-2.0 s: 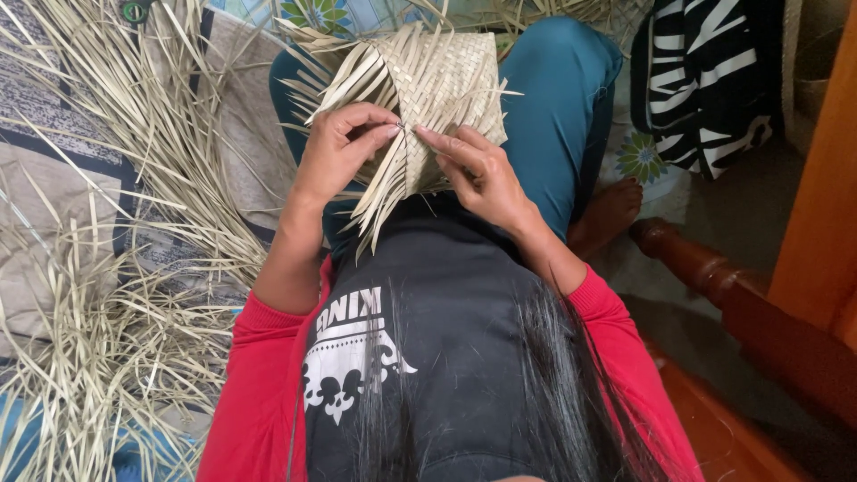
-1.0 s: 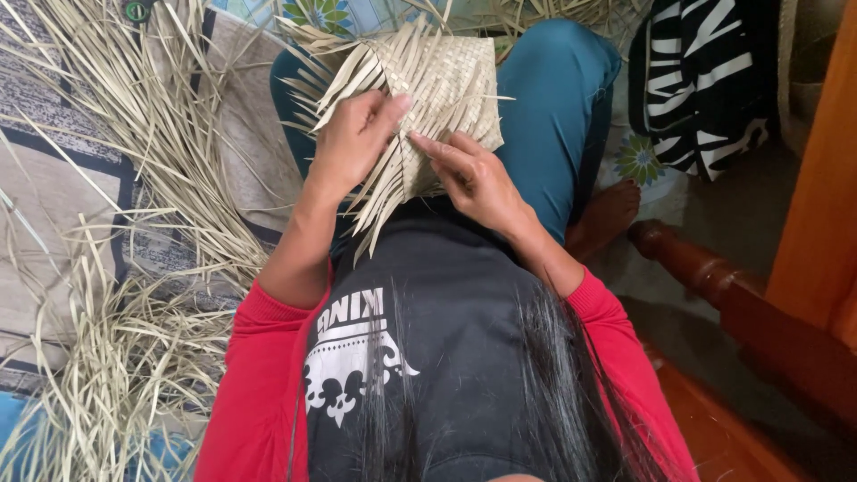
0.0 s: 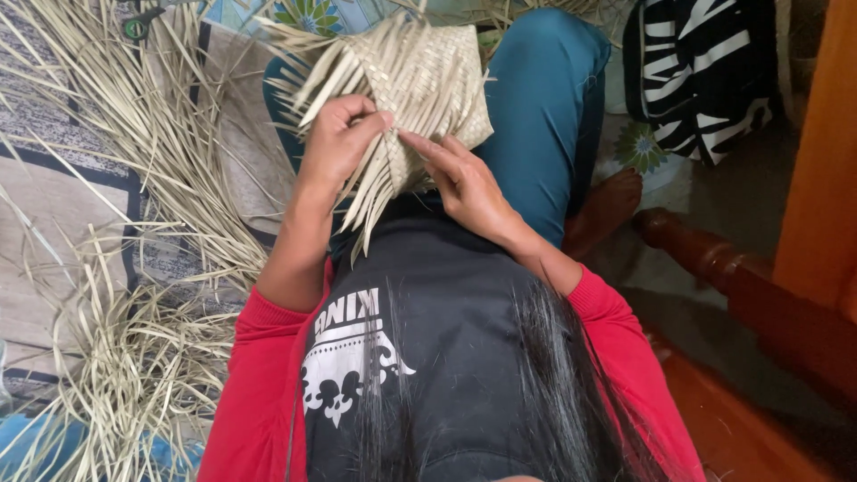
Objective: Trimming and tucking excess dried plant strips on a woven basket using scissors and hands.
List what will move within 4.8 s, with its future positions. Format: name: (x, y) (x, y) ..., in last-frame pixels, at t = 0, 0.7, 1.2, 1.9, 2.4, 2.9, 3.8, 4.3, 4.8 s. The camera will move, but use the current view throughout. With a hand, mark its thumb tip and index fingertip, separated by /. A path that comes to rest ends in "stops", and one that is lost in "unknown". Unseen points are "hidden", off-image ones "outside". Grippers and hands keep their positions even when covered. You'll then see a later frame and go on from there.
woven straw basket: (408, 102) (443, 123) (474, 121) (438, 114) (436, 109) (440, 104) stops
small metal tucking tool: hidden (484, 211) (445, 205) (433, 146) (450, 161) (453, 159) hidden hidden hidden
left hand: (384, 119)/(381, 132) (397, 116)/(395, 131) (424, 111)/(412, 137) (408, 123)/(403, 126) (414, 141)/(403, 132) (415, 141)/(407, 129) (414, 144)/(405, 127) (415, 155)/(404, 134) (400, 144)/(405, 135)
right hand: (434, 173)/(403, 135) (467, 197)/(473, 176) (472, 181)/(470, 184) (453, 177)/(423, 143) (466, 173)/(420, 147) (468, 170)/(425, 151) (459, 168)/(423, 138) (453, 165)/(423, 145) (465, 160)/(424, 144)

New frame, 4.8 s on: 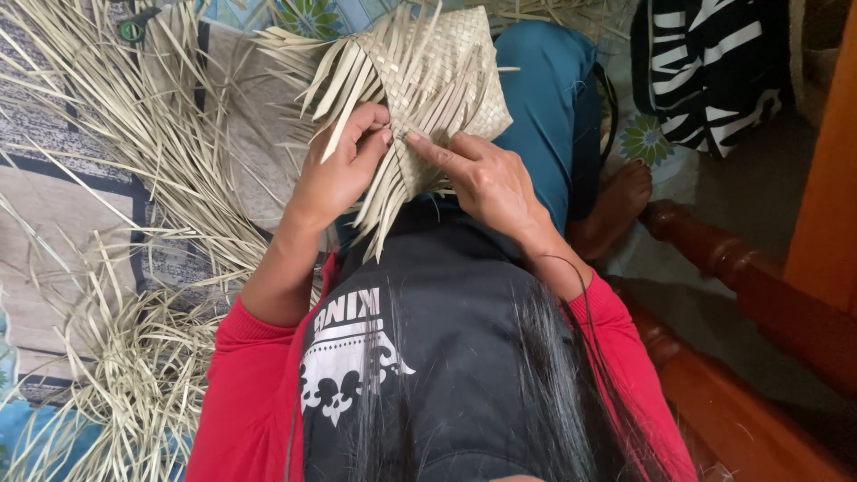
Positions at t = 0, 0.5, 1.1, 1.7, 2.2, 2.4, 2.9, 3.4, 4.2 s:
left hand: (385, 137)/(391, 129) (392, 137)/(390, 130) (382, 109)/(392, 114) (403, 173)/(406, 166) (409, 138)/(412, 133) (406, 138)/(409, 133) (405, 137)/(403, 131) (426, 131)/(403, 141) (436, 136)/(415, 145)
right hand: (449, 153)/(407, 137) (438, 154)/(416, 130) (440, 146)/(420, 116) (450, 151)/(430, 131) (451, 154)/(434, 132) (451, 156)/(432, 132) (446, 155)/(427, 135) (455, 155)/(425, 141) (456, 167)/(441, 142)

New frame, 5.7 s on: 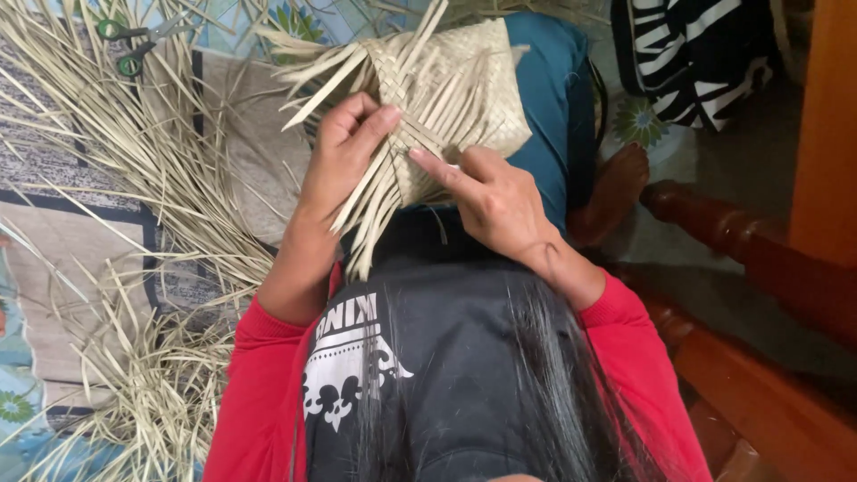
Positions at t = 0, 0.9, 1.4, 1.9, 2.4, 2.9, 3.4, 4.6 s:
woven straw basket: (437, 107) (416, 100) (422, 103) (410, 102) stops
small metal tucking tool: (451, 167) (425, 151) (426, 152) (421, 151) (417, 149) (410, 148) stops
left hand: (391, 115)/(389, 128) (378, 123)/(371, 114) (391, 138)/(383, 130) (375, 129)/(372, 123) (376, 143)/(370, 122) (360, 135)/(365, 123) (346, 127)/(358, 111) (372, 137)/(378, 138)
right hand: (457, 184)/(419, 156) (437, 163)/(394, 135) (440, 168)/(398, 140) (427, 159)/(387, 134) (426, 159)/(384, 134) (419, 153)/(379, 134) (405, 154)/(390, 127) (409, 151)/(387, 126)

